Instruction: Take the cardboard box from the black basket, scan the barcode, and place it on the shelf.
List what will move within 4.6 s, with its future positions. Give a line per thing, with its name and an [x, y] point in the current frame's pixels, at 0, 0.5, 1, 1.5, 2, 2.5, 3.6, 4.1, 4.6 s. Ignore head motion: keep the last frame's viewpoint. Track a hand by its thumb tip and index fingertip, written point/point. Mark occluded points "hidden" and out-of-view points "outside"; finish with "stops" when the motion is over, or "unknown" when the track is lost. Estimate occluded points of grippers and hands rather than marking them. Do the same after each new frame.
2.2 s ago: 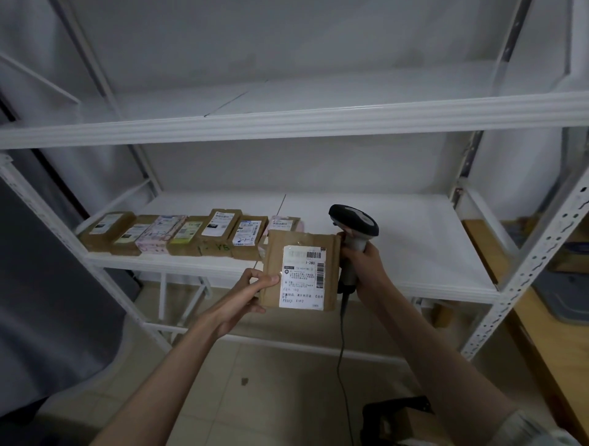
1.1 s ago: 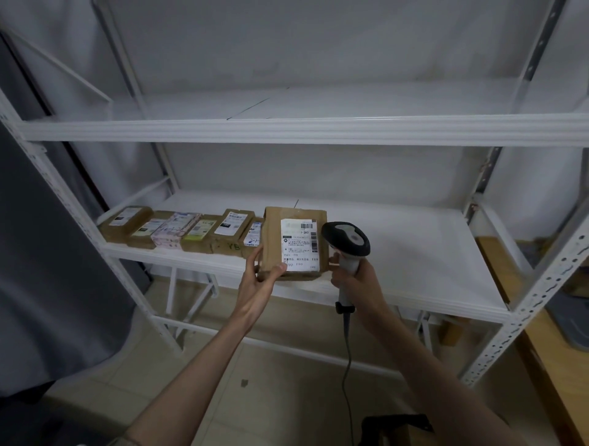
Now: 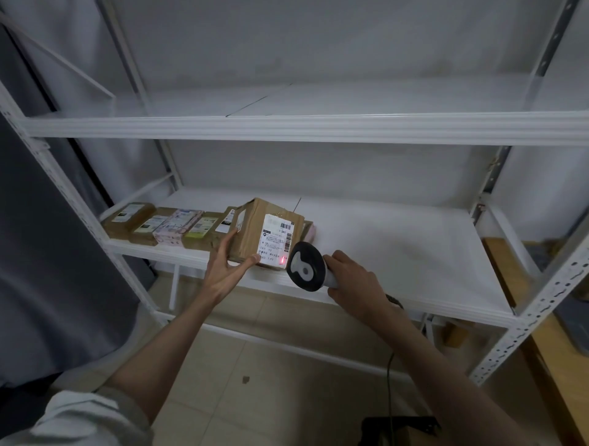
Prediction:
corded barcode scanner: [309, 268] [367, 239] [375, 240] [348, 237] [359, 260] [433, 405] outside outside [366, 339]
wide cardboard box with white label: [267, 235] [321, 237] [339, 240] [322, 234] [328, 238] stops
cardboard box marked 3-3-8: hidden hidden hidden hidden hidden hidden outside [403, 424] [330, 322]
left hand: [262, 255]/[239, 227] [311, 244]/[292, 236] [335, 237]/[322, 230] [320, 252]/[311, 251] [319, 263]/[314, 267] [392, 386]/[384, 390] outside/[417, 435] [400, 429]/[389, 410] [313, 328]/[309, 320]
right hand: [327, 283]/[321, 263] [351, 254]/[356, 250] [360, 245]/[365, 246] [335, 246]/[340, 246] [345, 274]/[348, 269] [417, 410]/[417, 410] outside outside [346, 351]/[348, 349]

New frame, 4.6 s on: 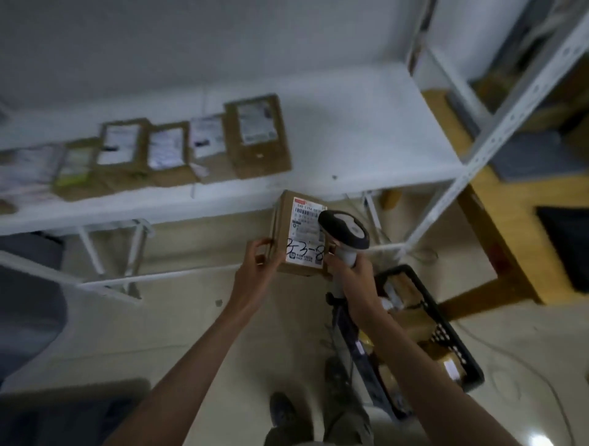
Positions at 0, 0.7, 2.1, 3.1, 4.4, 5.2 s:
corded barcode scanner: [345, 238] [223, 127] [319, 72] [364, 128] [409, 206] [417, 337]
cardboard box marked 3-3-8: [301, 234] [151, 139] [227, 92] [327, 133] [313, 139] [313, 139]
left hand: [285, 248]/[276, 240] [145, 191]/[111, 168] [242, 135]/[200, 116] [317, 147]/[313, 155] [357, 231]/[357, 234] [386, 326]/[379, 321]
right hand: [327, 257]/[328, 254] [221, 170]/[220, 153] [311, 119]/[303, 111] [351, 146]/[351, 144] [394, 221]/[393, 215] [405, 339]/[406, 342]

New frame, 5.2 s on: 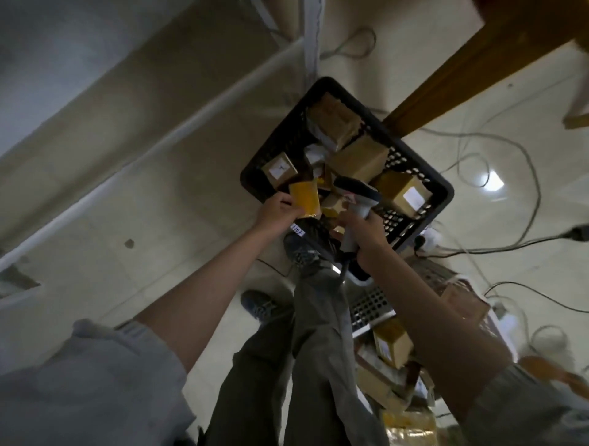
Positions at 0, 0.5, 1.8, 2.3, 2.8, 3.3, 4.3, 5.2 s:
corded barcode scanner: [357, 200] [327, 189] outside hidden hidden hidden hidden hidden
yellow-taped cardboard box: [305, 199] [304, 197] outside hidden hidden hidden hidden hidden
left hand: [306, 209]/[297, 203] [301, 199]/[281, 191] outside unknown
right hand: [340, 214]/[345, 212] [317, 202]/[320, 199] outside unknown

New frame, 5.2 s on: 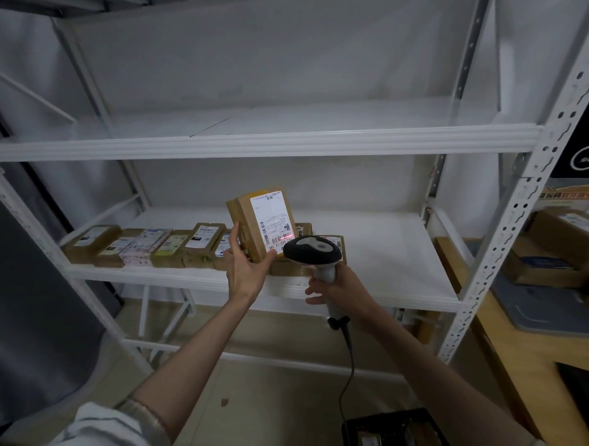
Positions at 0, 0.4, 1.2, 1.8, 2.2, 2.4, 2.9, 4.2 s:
corded barcode scanner: [316, 257] [336, 257] [408, 260] [406, 261] [394, 264] [393, 264] [407, 303] outside
yellow-taped cardboard box: [263, 224] [285, 228] [367, 243] [372, 250] [363, 251] [363, 252] [364, 257] [364, 257]
left hand: [281, 248]/[239, 221] [297, 252]/[259, 224] [368, 257]/[346, 241] [362, 264]/[367, 257] [352, 268]/[347, 255] [346, 269]/[343, 260] [346, 314]/[351, 313] outside
right hand: [311, 284]/[309, 275] [327, 281]/[328, 270] [392, 261]/[396, 264] [389, 260]/[395, 265] [377, 261]/[380, 269] [377, 267]/[380, 273] [392, 307]/[392, 308] outside

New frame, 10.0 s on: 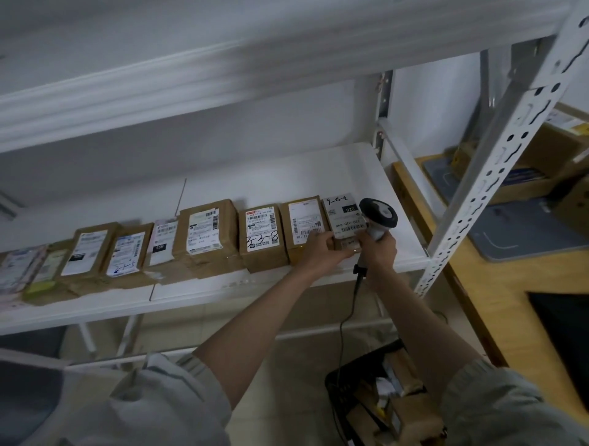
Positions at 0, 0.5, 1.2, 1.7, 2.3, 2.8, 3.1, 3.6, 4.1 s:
corded barcode scanner: [377, 219] [382, 234] [449, 439] [436, 445] [421, 433] [396, 431] [351, 417] [228, 360] [157, 319]
long plain cardboard box: [416, 417] [416, 417] [416, 417] [416, 417] [409, 415] [364, 421] [302, 419] [102, 392] [11, 378]
left hand: [355, 248]/[346, 235] [346, 259]/[341, 255] [400, 409]/[397, 412] [402, 437]/[394, 416] [404, 431]/[388, 403] [363, 436]/[339, 408] [309, 428]/[285, 395] [98, 388]/[118, 369] [21, 383]/[39, 352]
right hand: [362, 234]/[366, 232] [363, 252]/[373, 250] [425, 437]/[428, 436] outside [404, 434]/[407, 432] [375, 436]/[382, 432] [329, 427]/[336, 421] [198, 377]/[212, 353] [114, 358]/[141, 317]

